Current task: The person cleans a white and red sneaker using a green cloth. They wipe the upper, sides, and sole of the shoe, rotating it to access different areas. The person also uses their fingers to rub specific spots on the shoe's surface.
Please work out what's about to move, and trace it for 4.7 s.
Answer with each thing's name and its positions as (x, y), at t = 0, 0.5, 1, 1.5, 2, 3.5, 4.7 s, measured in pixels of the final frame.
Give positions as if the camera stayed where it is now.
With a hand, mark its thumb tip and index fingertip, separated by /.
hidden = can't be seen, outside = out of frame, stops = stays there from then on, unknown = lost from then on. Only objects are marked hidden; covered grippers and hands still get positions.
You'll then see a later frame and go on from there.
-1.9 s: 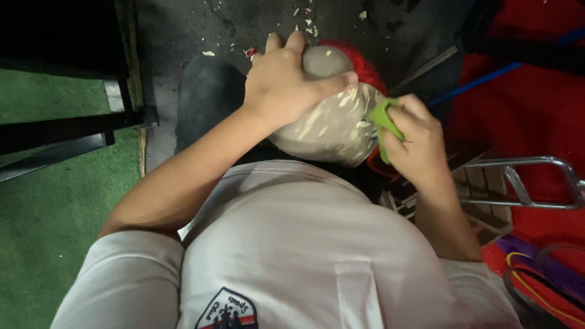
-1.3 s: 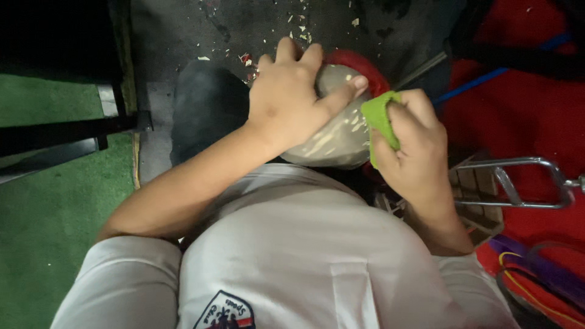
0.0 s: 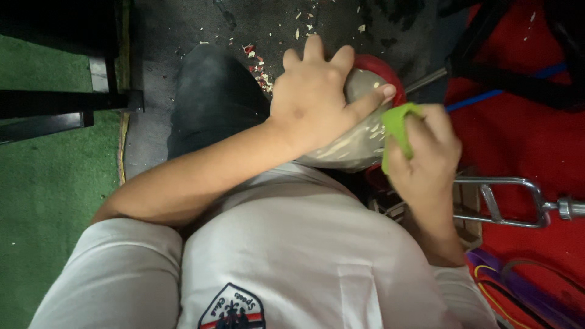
worn white and red boxing glove: (350, 119) (349, 119) (349, 119) (352, 120) (362, 113) (353, 111) (355, 109)
green cloth: (397, 128) (394, 131) (387, 139) (430, 106) (409, 88) (413, 129) (414, 128)
left hand: (392, 92)/(347, 68) (393, 91)/(348, 68) (391, 89)/(348, 65) (397, 96)/(352, 69) (364, 134)/(346, 46) (315, 122)/(326, 56) (335, 125)/(337, 54)
right hand: (394, 130)/(402, 126) (395, 129)/(402, 130) (391, 147)/(389, 135) (452, 83)/(468, 65) (404, 79)/(399, 73) (368, 101)/(404, 80) (370, 100)/(404, 82)

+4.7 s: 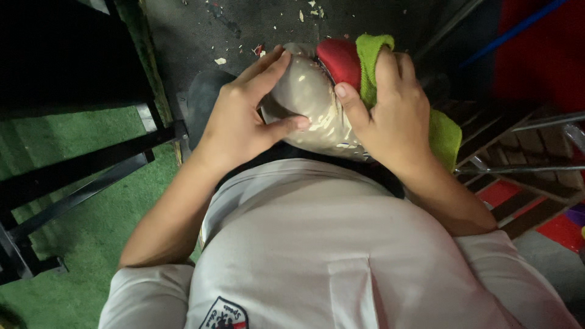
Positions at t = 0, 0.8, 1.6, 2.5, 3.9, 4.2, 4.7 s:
worn white and red boxing glove: (327, 101) (329, 100) (321, 105) (316, 110) (313, 111) stops
green cloth: (402, 101) (402, 101) (402, 114) (398, 123) (395, 121) stops
left hand: (307, 125)/(287, 52) (302, 124)/(296, 116) (298, 117)/(290, 58) (281, 113)/(298, 88) (275, 112)/(291, 89) (282, 100)/(292, 88) (275, 117)/(291, 86)
right hand: (341, 86)/(379, 50) (341, 87)/(379, 49) (332, 111)/(375, 74) (317, 127)/(360, 91) (311, 125)/(352, 93) stops

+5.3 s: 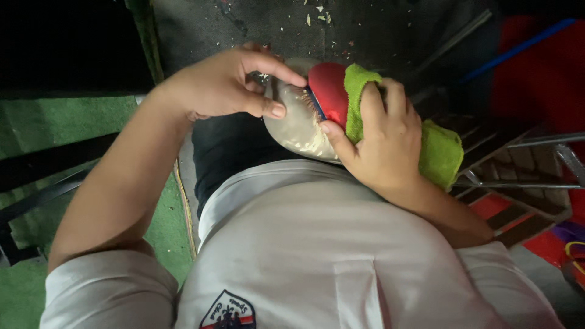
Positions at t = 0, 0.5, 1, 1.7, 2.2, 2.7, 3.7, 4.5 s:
green cloth: (404, 126) (403, 126) (405, 121) (405, 121) (404, 122) (402, 124) (403, 122) (405, 114)
left hand: (282, 116)/(303, 84) (278, 113)/(301, 84) (288, 105)/(284, 95) (287, 105)/(282, 100) (283, 104)/(280, 67) (289, 104)/(302, 80) (263, 93)/(261, 93) (304, 136)/(297, 122)
right hand: (324, 124)/(366, 92) (324, 125)/(366, 91) (329, 117)/(371, 83) (327, 117)/(370, 91) (326, 120)/(369, 90) (322, 124)/(363, 90) (326, 121)/(369, 89) (333, 107)/(376, 71)

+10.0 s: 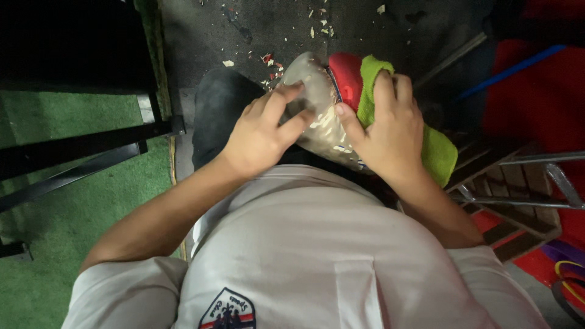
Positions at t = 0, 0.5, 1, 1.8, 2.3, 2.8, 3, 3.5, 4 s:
left hand: (299, 123)/(310, 113) (300, 125)/(302, 113) (299, 125)/(295, 116) (299, 131)/(312, 114) (302, 141)/(320, 112) (300, 136)/(316, 114) (301, 138)/(319, 113) (300, 137)/(313, 116) (297, 137)/(321, 111)

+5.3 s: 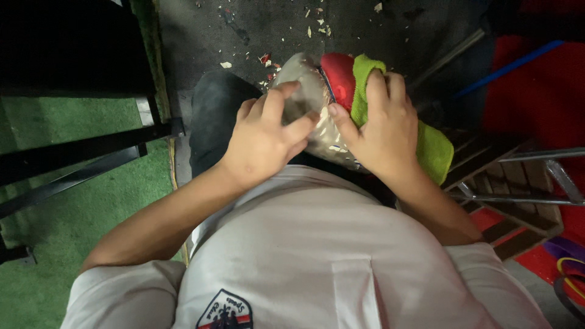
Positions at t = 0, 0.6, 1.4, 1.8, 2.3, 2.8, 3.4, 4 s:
left hand: (304, 135)/(312, 115) (308, 137)/(303, 119) (309, 139)/(303, 123) (308, 132)/(308, 127) (312, 134)/(308, 116) (306, 124)/(297, 123) stops

